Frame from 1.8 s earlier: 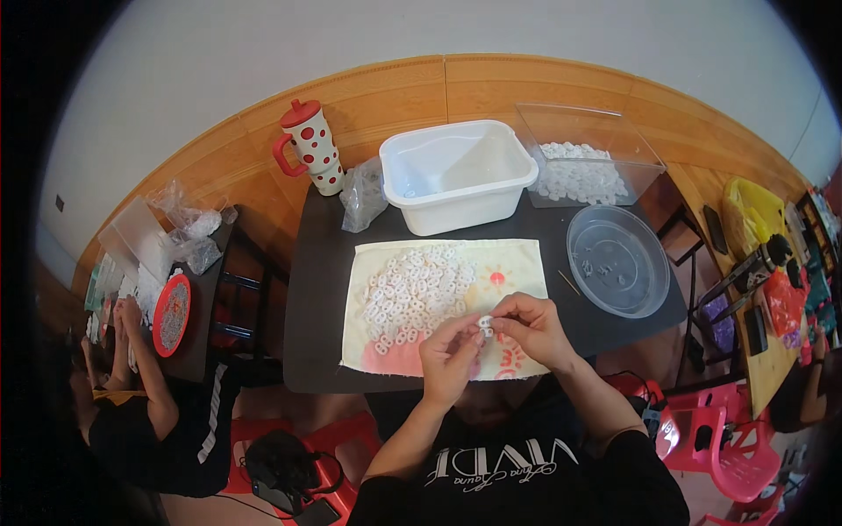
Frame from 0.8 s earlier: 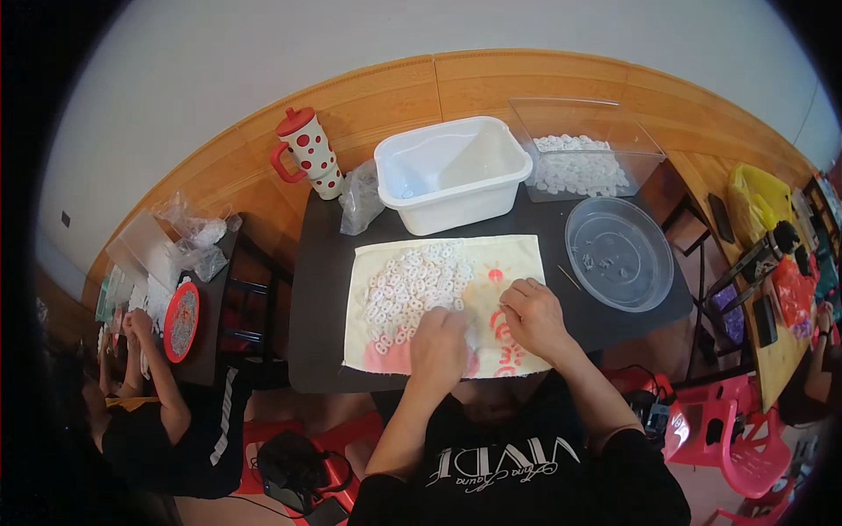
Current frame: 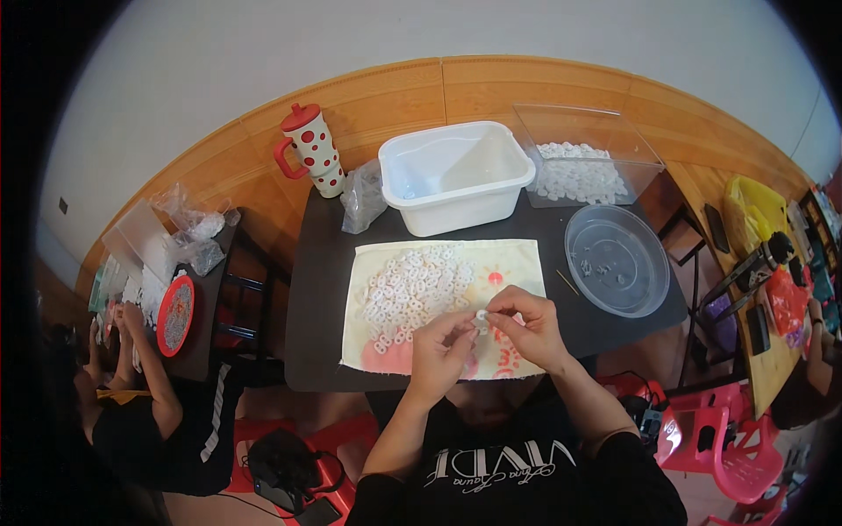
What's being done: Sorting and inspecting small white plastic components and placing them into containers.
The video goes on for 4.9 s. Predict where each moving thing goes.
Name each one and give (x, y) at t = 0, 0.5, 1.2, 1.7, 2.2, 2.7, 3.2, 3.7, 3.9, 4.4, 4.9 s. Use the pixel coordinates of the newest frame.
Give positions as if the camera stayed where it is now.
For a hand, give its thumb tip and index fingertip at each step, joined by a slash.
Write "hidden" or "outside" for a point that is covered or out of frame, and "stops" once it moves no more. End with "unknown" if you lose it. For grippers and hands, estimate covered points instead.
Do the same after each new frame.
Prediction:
small white plastic component: (482, 316) (478, 324) (481, 330) (478, 334) (478, 334) hidden hidden hidden hidden hidden hidden
left hand: (471, 333)/(474, 317) (474, 336)/(476, 314) (472, 335)/(478, 319) (469, 338)/(475, 326) (469, 342)/(475, 328) (468, 349)/(473, 342) (465, 352)/(471, 346) (467, 354)/(470, 348) (468, 351)/(473, 335) (460, 344)/(465, 329) (447, 334)/(448, 325)
right hand: (490, 320)/(489, 314) (489, 327)/(486, 324) (491, 334)/(486, 328) (491, 337)/(487, 332) (491, 341)/(487, 336) (490, 351)/(484, 346) (489, 358)/(483, 351) (489, 361)/(482, 355) (502, 333)/(498, 330) (521, 226)/(517, 223) (512, 309)/(495, 300)

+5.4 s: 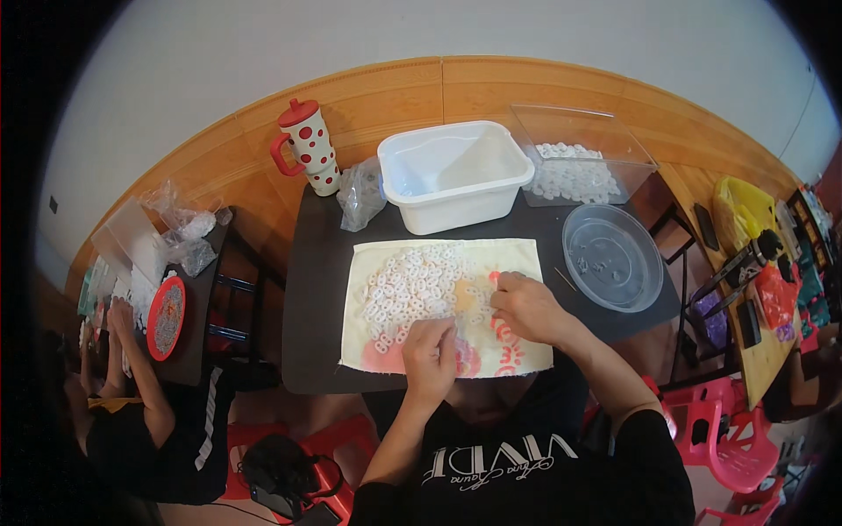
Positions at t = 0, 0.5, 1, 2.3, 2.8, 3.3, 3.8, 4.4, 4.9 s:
left hand: (448, 331)/(450, 322) (479, 326)/(481, 316) (473, 332)/(477, 328) (475, 335)/(485, 323) (475, 335)/(486, 323) (476, 335)/(487, 323) (477, 340)/(482, 322) (475, 336)/(482, 323) (482, 343)/(486, 321)
right hand: (500, 312)/(503, 308) (499, 327)/(499, 322) (500, 338)/(497, 333) (494, 335)/(487, 316) (494, 335)/(487, 319) (494, 334)/(488, 322) (494, 335)/(484, 320) (493, 327)/(488, 312) (492, 328)/(489, 319)

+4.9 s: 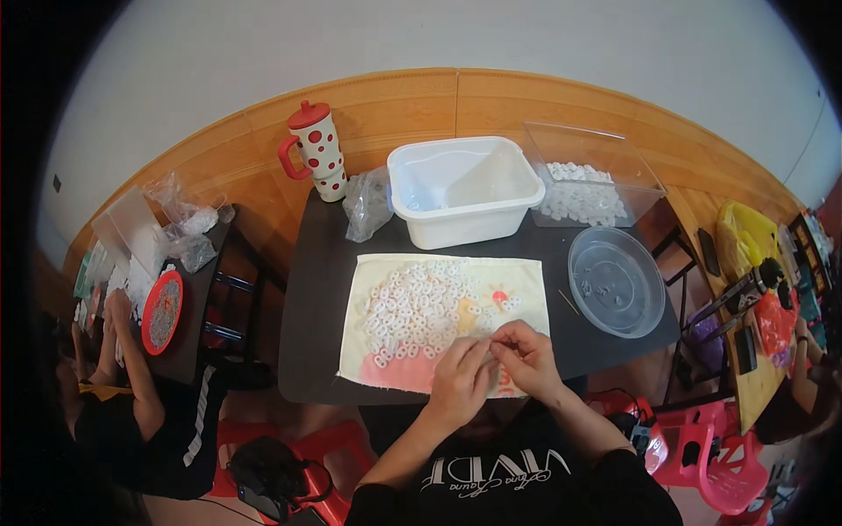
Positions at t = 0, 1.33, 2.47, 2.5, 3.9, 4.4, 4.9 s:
small white plastic component: hidden hidden (489, 323) (489, 323) (482, 340) stops
left hand: (483, 361)/(489, 340) (468, 353)/(471, 334) (477, 361)/(482, 336) (478, 361)/(483, 337) (475, 358)/(477, 332) stops
right hand: (494, 347)/(492, 338) (510, 326)/(505, 325) (492, 328)/(490, 321) (492, 328)/(491, 321) (490, 344)/(485, 337) stops

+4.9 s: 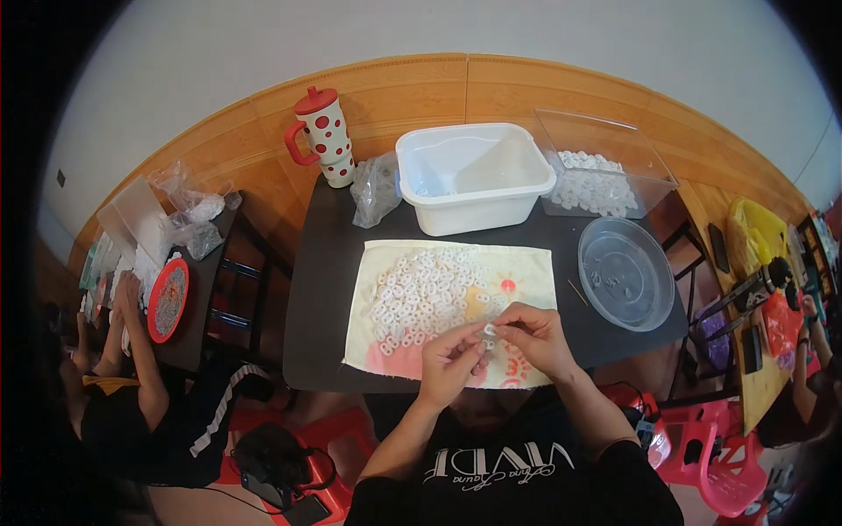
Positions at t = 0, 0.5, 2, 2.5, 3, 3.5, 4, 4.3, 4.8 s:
small white plastic component: (489, 330) (485, 335) hidden hidden hidden (495, 340) (495, 344) (494, 349) hidden
left hand: (480, 347)/(484, 323) (479, 346)/(482, 325) (478, 363)/(482, 356) (475, 365)/(481, 357) (477, 356)/(482, 350) (490, 351)/(497, 333) (491, 356)/(496, 336) (488, 355)/(495, 340) (477, 366)/(485, 358)
right hand: (498, 333)/(494, 328) (494, 344)/(489, 335) (501, 364)/(494, 358) (498, 374)/(492, 361) (498, 367)/(489, 356) (503, 343)/(499, 338) (505, 350)/(500, 340) (507, 352)/(503, 346) (504, 373)/(498, 361)

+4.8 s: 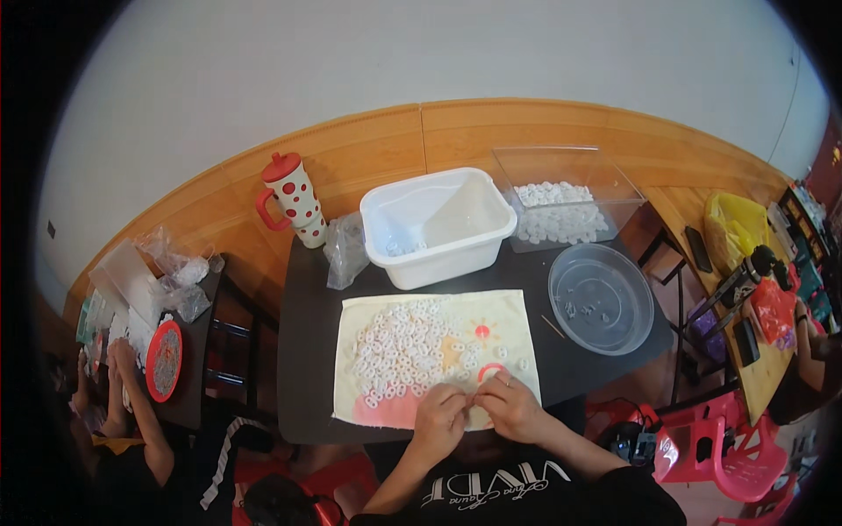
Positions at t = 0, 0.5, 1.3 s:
right hand: (488, 412)/(480, 402) (489, 424)/(482, 412) (556, 261)/(549, 255)

